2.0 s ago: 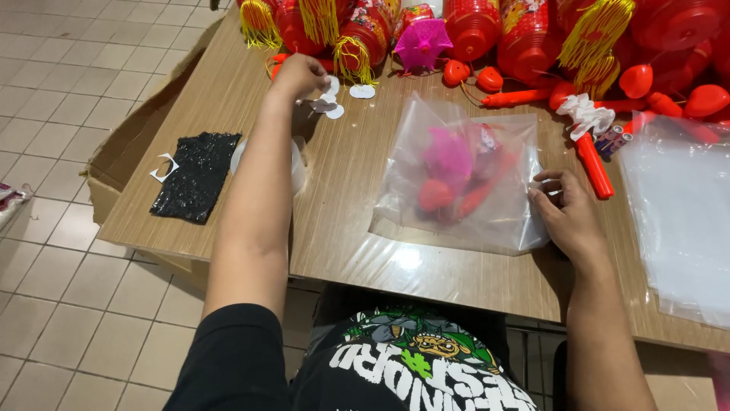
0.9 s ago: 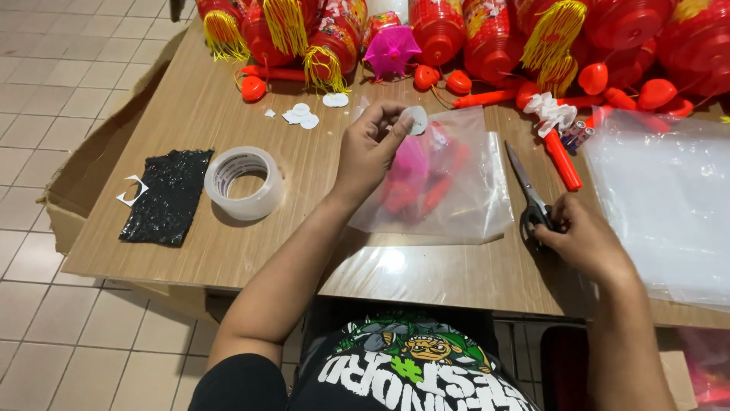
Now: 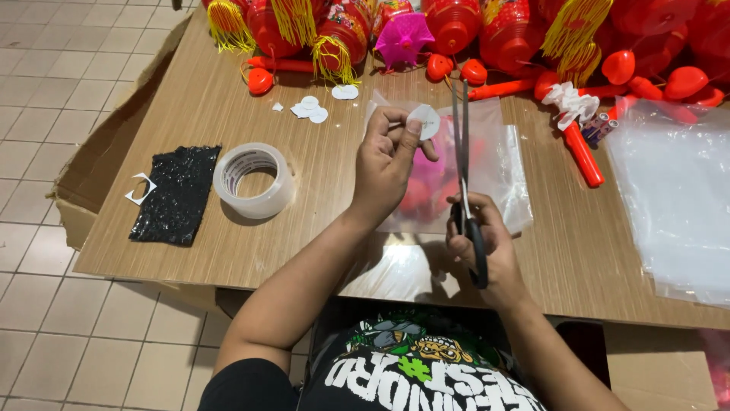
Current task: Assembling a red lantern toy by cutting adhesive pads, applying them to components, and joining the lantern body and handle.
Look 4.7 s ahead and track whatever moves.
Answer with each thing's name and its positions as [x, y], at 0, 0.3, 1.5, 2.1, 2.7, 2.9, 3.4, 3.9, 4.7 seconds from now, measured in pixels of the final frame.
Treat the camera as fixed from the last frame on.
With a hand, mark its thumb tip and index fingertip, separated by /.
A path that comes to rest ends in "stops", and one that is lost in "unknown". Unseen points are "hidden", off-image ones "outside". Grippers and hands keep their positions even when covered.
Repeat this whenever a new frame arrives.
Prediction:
round white paper label: [423, 121] [432, 129] [440, 137] [440, 141] [442, 146] [441, 146] [446, 155] [444, 157] [437, 164]
left hand: [417, 121]/[417, 122] [424, 129]/[425, 131] [434, 137]/[436, 140] [432, 140]/[436, 141] [435, 145]/[437, 146] [435, 145]/[437, 145] [440, 152]/[443, 155] [437, 154]/[441, 155] [431, 159]/[432, 162]
right hand: [450, 240]/[457, 198] [433, 225]/[443, 198] [439, 219]/[443, 198] [445, 226]/[450, 203] [446, 229]/[451, 204] [449, 229]/[452, 206] [454, 231]/[456, 206] [453, 235]/[456, 208] [452, 242]/[453, 212]

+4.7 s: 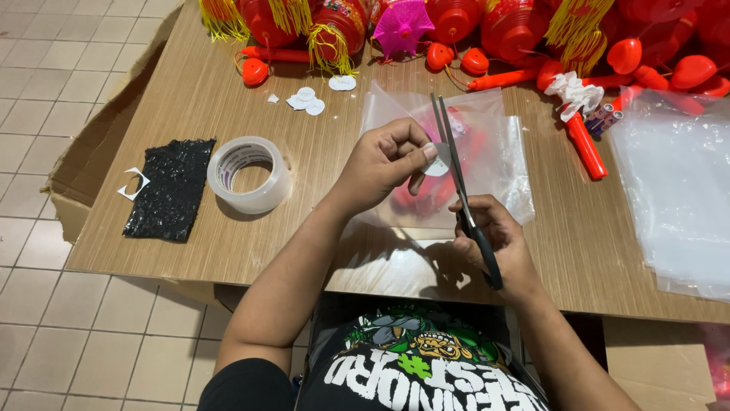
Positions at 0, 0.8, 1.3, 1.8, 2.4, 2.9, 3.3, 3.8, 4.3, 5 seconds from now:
left hand: [431, 153]/[432, 157] [444, 155]/[442, 159] [441, 156]/[439, 169] [441, 163]/[437, 176] [433, 167]/[429, 172] [437, 154]/[434, 167] [433, 157]/[431, 165] [438, 151]/[441, 159] [435, 156]/[437, 162] [443, 166]/[442, 167]

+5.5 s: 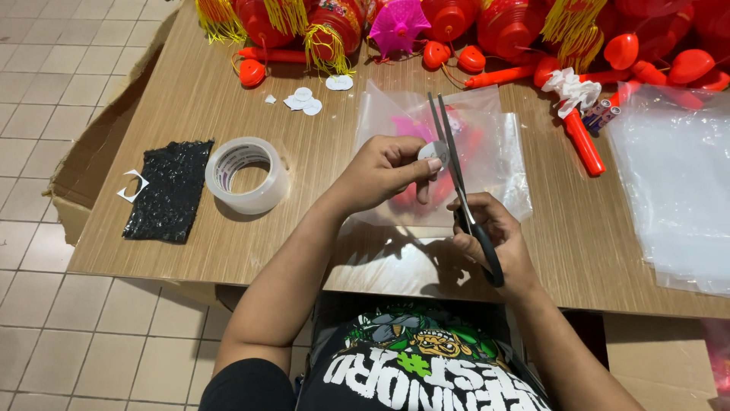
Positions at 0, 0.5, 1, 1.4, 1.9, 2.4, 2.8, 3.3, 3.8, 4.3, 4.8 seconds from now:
round white paper label: [433, 156] [427, 158] [425, 167] [428, 161] [432, 161] [426, 167] [427, 170] [425, 165] [420, 135] [418, 129] [413, 120]
black-handled scissors: [462, 195] [457, 199] [456, 203] [462, 200] [464, 199] [461, 204] [459, 205] [464, 203] [590, 147] [598, 153] [615, 153]
left hand: [438, 165]/[436, 178] [431, 169]/[428, 180] [428, 177]/[426, 187] [427, 172]/[424, 180] [431, 163]/[429, 177] [425, 171]/[418, 181] [427, 176]/[415, 185] [424, 171]/[416, 180] [416, 138]/[414, 151] [415, 134]/[402, 151] [410, 126]/[406, 140]
right hand: [452, 236]/[452, 206] [450, 238]/[451, 211] [452, 245]/[450, 213] [455, 245]/[455, 212] [456, 242]/[455, 210] [455, 246]/[456, 212] [453, 245]/[454, 211] [454, 243]/[457, 213] [568, 177]/[567, 169] [624, 155]/[565, 169] [607, 166]/[582, 168]

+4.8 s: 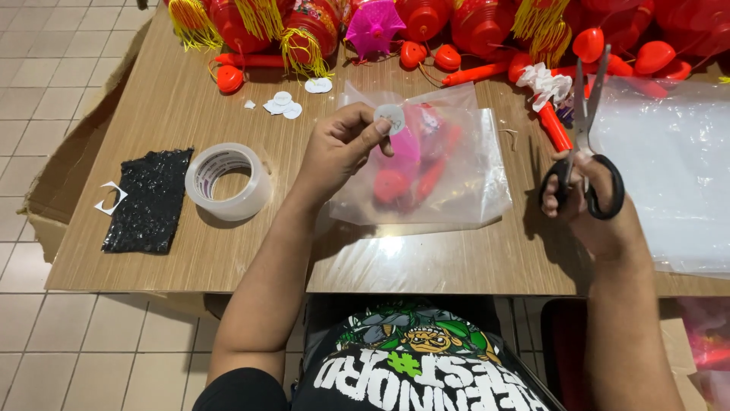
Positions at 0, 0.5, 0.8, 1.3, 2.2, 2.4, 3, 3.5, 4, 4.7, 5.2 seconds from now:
round white paper label: [389, 119] [386, 116] [389, 117] [387, 111] [439, 117] [428, 113] [424, 115] stops
black-handled scissors: [582, 142] [550, 167] [549, 167] [541, 166] [528, 177] stops
roll of clear tape: [228, 182] [228, 182] [228, 182] [228, 182] [228, 182] [228, 182] [228, 182] [228, 182] [233, 188] [290, 228] [288, 244]
left hand: [386, 124]/[383, 138] [385, 122]/[373, 130] [388, 125]/[375, 131] [384, 122]/[378, 125] [412, 153]/[403, 117] [370, 112]/[376, 105] [324, 95]/[347, 90] [226, 137]/[223, 137] [259, 202]/[247, 196] [281, 220]/[242, 179] [286, 200]/[290, 206]
right hand: [579, 155]/[556, 159] [553, 194]/[563, 179] [546, 193]/[564, 177] [538, 193]/[559, 172] [449, 117]/[453, 101] [431, 106]/[431, 101] [424, 104]/[433, 92] [448, 105]/[455, 94] [342, 235]/[328, 217] [307, 246]/[313, 223] [307, 270]/[311, 247]

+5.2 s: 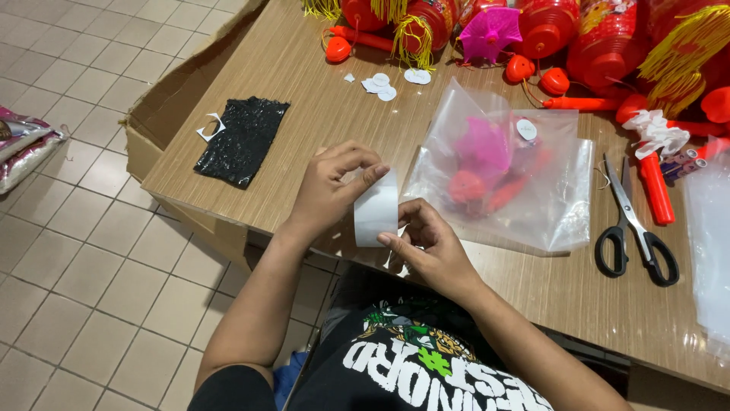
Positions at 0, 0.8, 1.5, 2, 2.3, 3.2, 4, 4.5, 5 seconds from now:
black-handled scissors: [627, 215] [627, 215] [627, 215] [627, 215] [627, 215] [631, 217] [649, 224] [578, 194] [463, 172]
roll of clear tape: [375, 209] [381, 211] [381, 213] [383, 215] [384, 213] [389, 202] [393, 200] [390, 197] [387, 204]
left hand: [387, 168]/[386, 175] [393, 163]/[399, 159] [394, 164]/[398, 158] [394, 162]/[398, 161] [395, 161]/[396, 156] [386, 148]/[393, 148] [376, 149]/[394, 144] [360, 147]/[395, 148] [358, 155]/[397, 159]
right hand: [379, 240]/[388, 221] [383, 240]/[390, 222] [383, 244]/[390, 227] [388, 245]/[390, 227] [405, 253]/[400, 224] [599, 253]/[616, 245] [662, 248]/[676, 233] [590, 237]/[611, 179] [485, 218]/[495, 159]

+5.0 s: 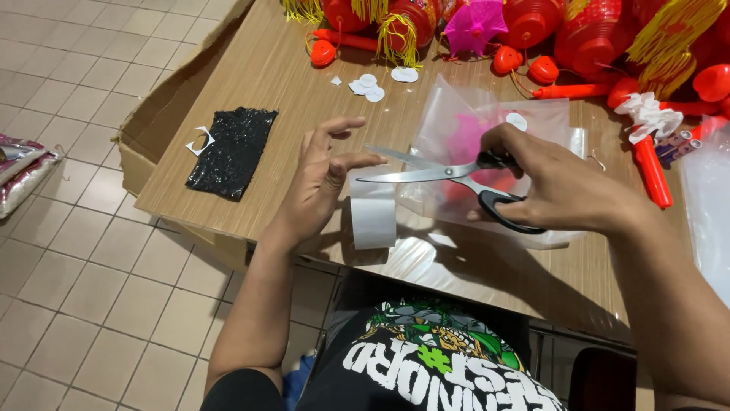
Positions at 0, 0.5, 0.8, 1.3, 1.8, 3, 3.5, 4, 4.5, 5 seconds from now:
black-handled scissors: [451, 172] [430, 171] [435, 175] [467, 151] [646, 178] [614, 211] [636, 209] stops
roll of clear tape: [373, 212] [370, 214] [369, 214] [368, 211] [349, 186] [321, 173] stops
strip of clear tape: hidden hidden [366, 166] [337, 139] hidden [468, 195] [515, 224] [518, 200] [527, 110] [540, 110]
left hand: [340, 165]/[383, 164] [337, 173]/[385, 170] [339, 170]/[385, 169] [359, 222]/[332, 112] [363, 221]/[317, 114] [368, 211]/[447, 162] [456, 233]/[521, 212] [446, 197]/[505, 171] [481, 174]/[495, 127] [540, 166]/[548, 102]
right hand: [476, 218]/[483, 156] [460, 201]/[468, 160] [477, 193]/[476, 165] [507, 190]/[501, 141] [651, 211]/[681, 191] [618, 243]/[628, 229] [531, 221]/[527, 200] [528, 220]/[529, 211] [539, 114]/[554, 98] [533, 109]/[542, 94]

